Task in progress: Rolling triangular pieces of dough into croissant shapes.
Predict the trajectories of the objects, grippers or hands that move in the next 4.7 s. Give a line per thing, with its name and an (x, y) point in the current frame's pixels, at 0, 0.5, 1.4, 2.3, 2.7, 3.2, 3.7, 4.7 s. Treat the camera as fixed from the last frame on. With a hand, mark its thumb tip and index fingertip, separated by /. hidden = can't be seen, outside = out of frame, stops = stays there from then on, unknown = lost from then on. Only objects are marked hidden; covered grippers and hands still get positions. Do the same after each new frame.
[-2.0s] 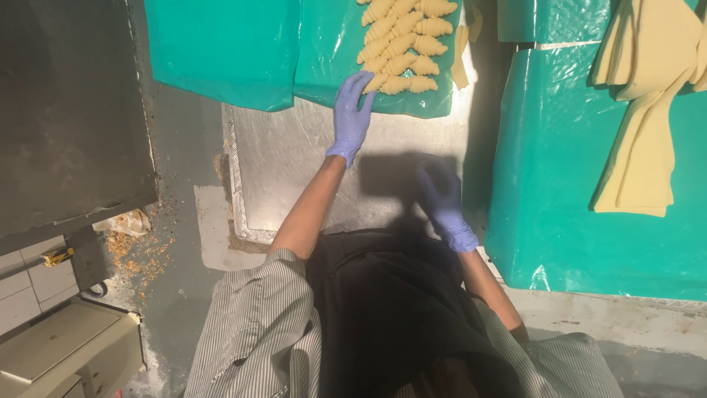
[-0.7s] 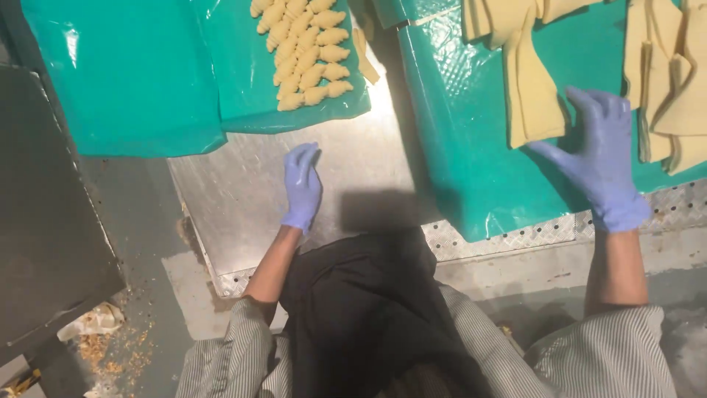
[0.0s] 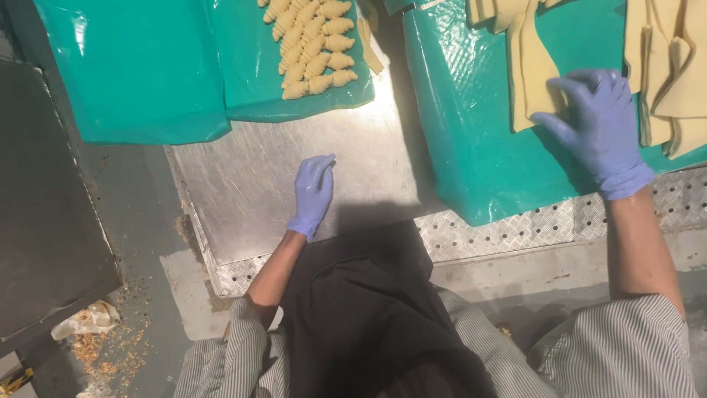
triangular piece of croissant dough: (539, 75) (535, 66) (288, 192) (317, 216) (313, 214) (305, 207) (304, 193) (296, 164)
left hand: (327, 170)/(333, 158) (329, 172)/(335, 162) (305, 202)/(324, 180) (327, 222)/(338, 210) (320, 220)/(337, 216) (355, 250)/(341, 216) (354, 249)/(343, 215) (353, 245)/(344, 211)
right hand: (533, 122)/(559, 93) (532, 117)/(532, 103) (309, 224)/(307, 216) (329, 188)/(324, 188) (321, 187)/(317, 189) (314, 191)/(311, 195) (303, 152)/(300, 158) (289, 78)/(288, 87)

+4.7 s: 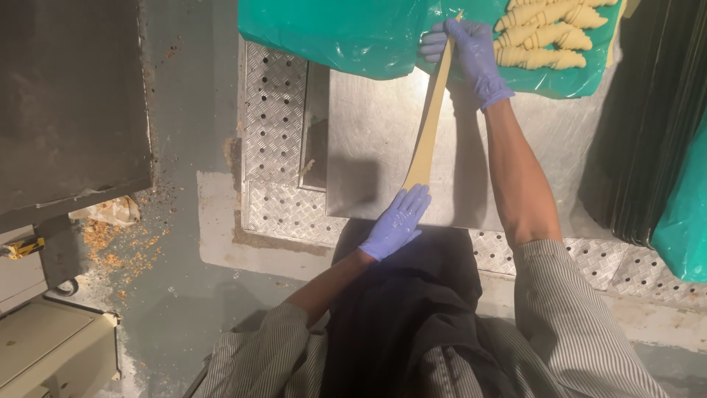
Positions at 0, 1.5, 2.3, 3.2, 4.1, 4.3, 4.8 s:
triangular piece of croissant dough: (429, 127) (426, 162) (424, 163) (424, 157) stops
left hand: (422, 232)/(428, 193) (398, 205)/(403, 203) (403, 208)/(407, 195) (410, 204)/(411, 194) (406, 199)/(408, 195) (409, 202)/(406, 194) (410, 204)/(411, 192)
right hand: (447, 18)/(438, 28) (427, 209)/(430, 204) (427, 213)/(429, 206) (418, 203)/(424, 194) stops

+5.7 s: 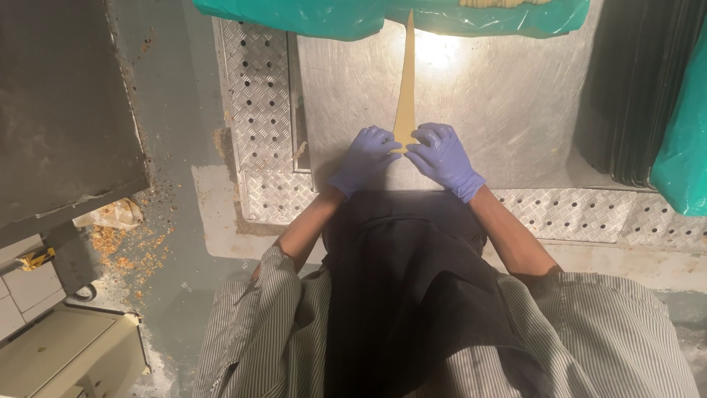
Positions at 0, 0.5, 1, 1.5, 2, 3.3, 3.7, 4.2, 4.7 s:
triangular piece of croissant dough: (405, 106) (405, 107) (404, 109) (404, 112) (401, 115) (428, 136) (438, 140) (444, 146) (442, 145)
left hand: (399, 158)/(399, 147) (398, 154)/(398, 145) (399, 154)/(399, 140) (400, 153)/(401, 136) (399, 150)/(398, 134) (422, 150)/(433, 132) (428, 154)/(439, 134) (432, 157)/(447, 138) (434, 156)/(446, 136)
right hand: (407, 156)/(409, 149) (406, 155)/(407, 145) (405, 152)/(407, 140) (406, 151)/(408, 139) (405, 149)/(407, 136) (435, 148)/(440, 147) (447, 151)/(453, 148) (452, 153)/(459, 148) (452, 153)/(459, 148)

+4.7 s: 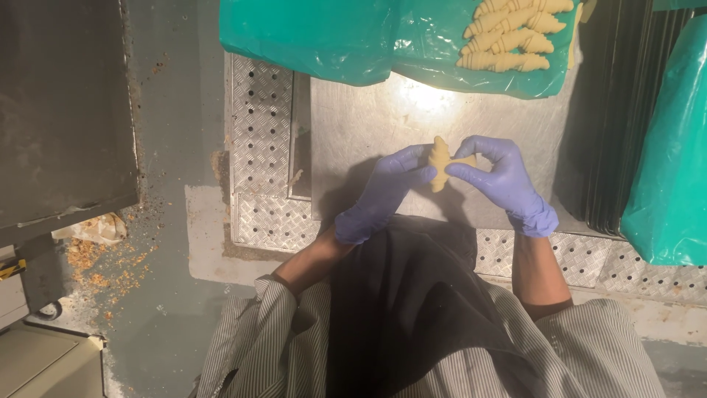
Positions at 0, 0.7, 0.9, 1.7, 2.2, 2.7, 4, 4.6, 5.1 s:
triangular piece of croissant dough: (440, 163) (441, 157) (440, 158) (442, 157) (441, 155) (437, 155) (437, 152) (436, 149) (447, 70)
left hand: (432, 171)/(443, 154) (431, 168)/(443, 149) (433, 168)/(445, 150) (431, 163)/(445, 150) (429, 159)/(442, 146) (434, 163)/(446, 150) (432, 164)/(444, 149) (430, 162)/(440, 152) (438, 89)/(443, 83)
right hand: (448, 170)/(454, 166) (449, 168)/(457, 162) (448, 168)/(456, 162) (453, 162)/(458, 158) (451, 160)/(457, 156) (450, 161)/(455, 160) (450, 154)/(455, 155) (446, 144)/(449, 139) (465, 127)/(470, 117)

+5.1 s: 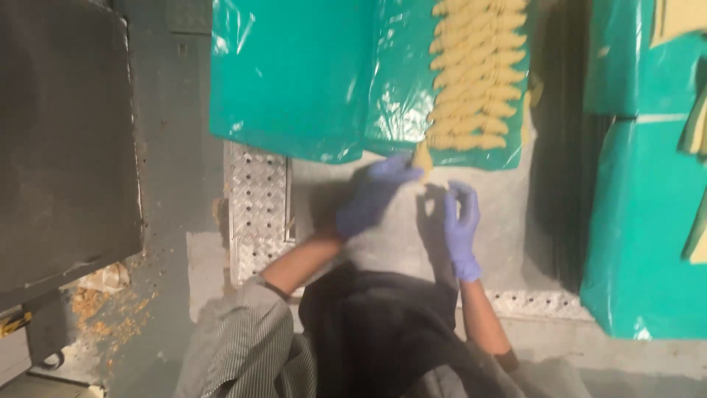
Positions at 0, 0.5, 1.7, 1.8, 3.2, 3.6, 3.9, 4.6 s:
triangular piece of croissant dough: (422, 160) outside outside outside hidden hidden hidden hidden
triangular piece of croissant dough: (698, 234) (698, 234) (698, 234) (698, 234) (462, 266) (659, 369) (574, 328) (426, 256)
triangular piece of croissant dough: hidden hidden hidden hidden (433, 280) (501, 273) outside (695, 261)
left hand: (416, 169)/(421, 160) outside (386, 205)/(393, 198) (399, 224)/(404, 217) (417, 282)/(429, 260) (479, 262)/(489, 240) outside (427, 290)/(431, 270)
right hand: (444, 197)/(448, 187) (425, 230)/(439, 222) outside (706, 242)/outside (475, 287)/(472, 277) outside unknown

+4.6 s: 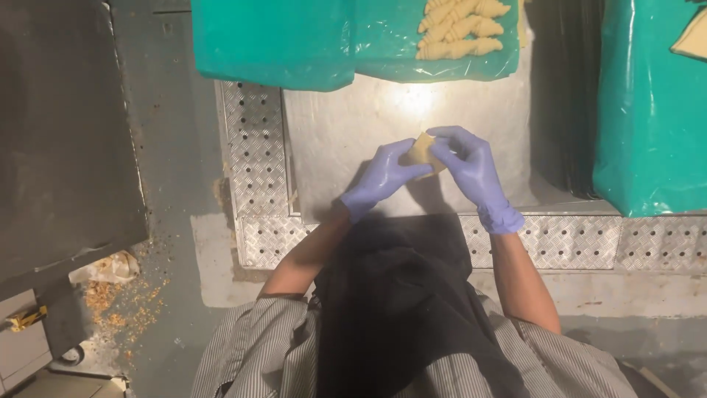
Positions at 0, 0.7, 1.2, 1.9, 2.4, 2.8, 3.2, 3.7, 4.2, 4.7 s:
triangular piece of croissant dough: (426, 153) (394, 150) (386, 160) (385, 155) (384, 152) (380, 129) (384, 114) (385, 109) (385, 138) (388, 146)
left hand: (429, 170)/(431, 154) (396, 160)/(404, 157) (392, 178)/(399, 171) (405, 214)/(399, 186) (404, 214)/(397, 177) (404, 210)/(397, 173) (405, 206)/(399, 169) (408, 203)/(400, 166) (387, 199)/(380, 171) (363, 188)/(371, 181)
right hand: (435, 150)/(431, 140) (418, 172)/(411, 171) (389, 148)/(377, 154) (378, 143)/(369, 152) (376, 124)/(366, 133) (370, 66)/(360, 78) (373, 21)/(365, 33) outside/(369, 11) (393, 146)/(395, 133) (408, 185)/(403, 180)

